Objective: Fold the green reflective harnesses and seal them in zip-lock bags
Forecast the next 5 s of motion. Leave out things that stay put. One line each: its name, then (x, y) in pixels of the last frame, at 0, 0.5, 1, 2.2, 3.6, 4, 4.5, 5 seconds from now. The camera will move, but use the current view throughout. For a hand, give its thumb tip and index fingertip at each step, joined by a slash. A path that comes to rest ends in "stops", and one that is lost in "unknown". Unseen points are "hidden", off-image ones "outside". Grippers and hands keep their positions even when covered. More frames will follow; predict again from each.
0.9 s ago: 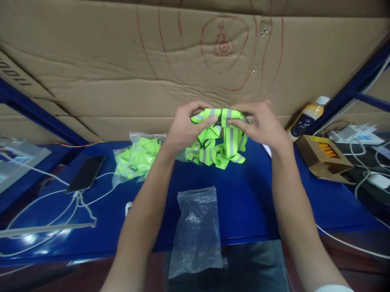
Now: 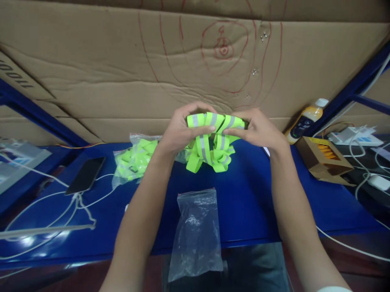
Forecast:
green reflective harness: (213, 136) (212, 126) (216, 132) (216, 120) (211, 121) (211, 122) (211, 128) (212, 130)
left hand: (219, 129)/(212, 115) (215, 108)/(215, 111) (221, 130)/(214, 118) unknown
right hand: (220, 135)/(228, 135) (230, 121)/(211, 104) (223, 128)/(220, 122) (222, 129)/(221, 112) (222, 126)/(213, 114) (218, 109)/(222, 104) (220, 104)/(213, 120) (208, 128)/(208, 126)

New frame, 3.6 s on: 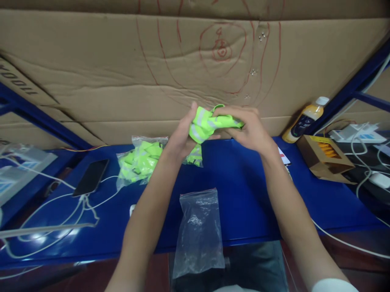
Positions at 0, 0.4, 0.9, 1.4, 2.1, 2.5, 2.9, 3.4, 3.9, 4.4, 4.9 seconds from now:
green reflective harness: (211, 123) (210, 124) (211, 130) (211, 132) (223, 118) (220, 121) (239, 113) (240, 120) (236, 119) (240, 126) (225, 171)
clear zip-lock bag: (199, 232) (199, 232) (199, 232) (199, 232) (199, 232) (202, 212) (202, 144) (211, 138) (205, 129) (206, 133) (194, 167)
left hand: (201, 103)/(212, 111) (211, 119)/(204, 118) (219, 128)/(208, 122) (214, 132)/(212, 121) unknown
right hand: (221, 128)/(212, 117) (217, 112)/(221, 106) (219, 107)/(213, 121) (208, 130)/(208, 127) (222, 117)/(224, 114) (219, 120)/(222, 116) (239, 115)/(240, 111) (240, 121)/(238, 120) (242, 119)/(237, 120) (248, 129)/(242, 123) (230, 181)/(213, 154)

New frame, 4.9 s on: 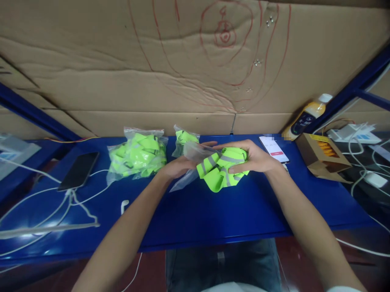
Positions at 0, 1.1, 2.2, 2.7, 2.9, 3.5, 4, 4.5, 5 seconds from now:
green reflective harness: (224, 168) (227, 178) (240, 155) (238, 155) (236, 156) (230, 155) (224, 158) (221, 161) (224, 163)
clear zip-lock bag: (192, 162) (204, 171) (208, 162) (210, 166) (211, 168) (202, 160) (188, 162) (188, 161) (186, 164)
left hand: (207, 165)/(216, 152) (218, 188)/(217, 155) (221, 170)/(215, 141) (221, 176)/(216, 143) (222, 182)/(213, 145) (222, 171)/(211, 136) (213, 165)/(210, 145) (211, 165)/(212, 144) (210, 165)/(215, 146)
right hand: (229, 178)/(212, 149) (232, 184)/(215, 168) (242, 157)/(231, 144) (239, 158)/(231, 146) (239, 159)/(229, 147) (229, 160)/(226, 141) (220, 164)/(220, 147) (214, 170)/(214, 149) (220, 171)/(218, 155)

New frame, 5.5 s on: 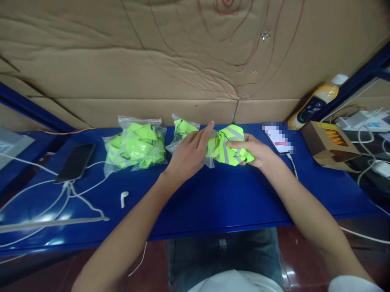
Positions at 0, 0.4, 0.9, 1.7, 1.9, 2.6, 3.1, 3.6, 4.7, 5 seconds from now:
green reflective harness: (229, 146) (237, 141) (243, 133) (225, 144) (233, 136) (236, 147) (228, 153) (225, 153) (219, 154) (221, 151)
clear zip-lock bag: (193, 151) (201, 144) (205, 152) (184, 150) (191, 149) (190, 150) (189, 152) (188, 152) (183, 150) (183, 150)
left hand: (203, 151)/(214, 123) (218, 159)/(208, 118) (217, 158)/(216, 129) (212, 157)/(214, 143) (214, 156)/(211, 140) (219, 162)/(218, 131) (214, 167)/(218, 131) (216, 166)/(218, 131) (212, 156)/(213, 140) (217, 158)/(216, 139)
right hand: (225, 149)/(226, 144) (242, 140)/(237, 141) (246, 135)/(241, 137) (234, 145)/(221, 135) (239, 138)/(229, 127) (233, 151)/(229, 138) (224, 157)/(220, 139) (218, 160)/(219, 146) (217, 144)/(224, 148) (219, 141)/(224, 146)

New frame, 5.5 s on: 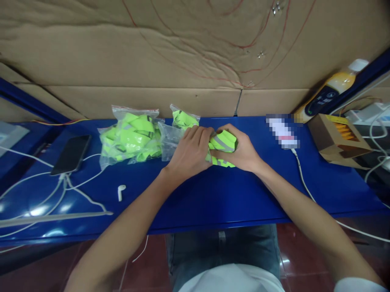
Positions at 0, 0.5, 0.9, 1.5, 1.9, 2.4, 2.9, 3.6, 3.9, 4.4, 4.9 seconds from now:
left hand: (208, 150)/(214, 135) (215, 153)/(218, 134) (214, 153)/(217, 129) (210, 154)/(212, 127) (213, 157)/(215, 135) (213, 156)/(211, 129) (213, 159)/(213, 126) (215, 158)/(214, 126) (216, 157)/(215, 125) (210, 153)/(210, 122) (219, 158)/(217, 124)
right hand: (209, 155)/(217, 137) (213, 150)/(215, 134) (211, 146)/(218, 150) (218, 130)/(220, 135) (219, 132)/(221, 138) (212, 159)/(212, 136) (210, 157)/(216, 147) (213, 147)/(207, 148) (210, 151)/(208, 133) (205, 156)/(208, 139) (207, 156)/(208, 146)

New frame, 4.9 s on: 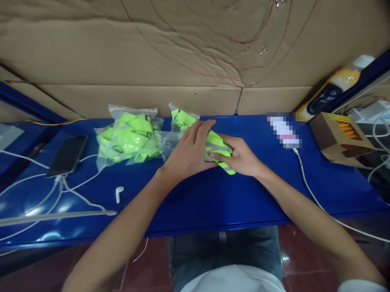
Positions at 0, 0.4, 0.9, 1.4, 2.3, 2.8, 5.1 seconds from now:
green reflective harness: (218, 150) (215, 144) (217, 145) (217, 152) (219, 152) (218, 143) (204, 139)
clear zip-lock bag: (180, 147) (183, 141) (186, 143) (191, 147) (196, 147) (193, 141) (202, 138)
left hand: (220, 158)/(217, 123) (207, 154)/(210, 129) (215, 153)/(211, 129) (218, 155)/(216, 138) (217, 153)/(215, 136) (217, 148)/(209, 128) unknown
right hand: (207, 157)/(208, 147) (211, 148)/(218, 136) (218, 139)/(213, 147) (215, 145)/(210, 147) (214, 143)/(209, 144) (219, 164)/(216, 126) (202, 139)/(198, 138)

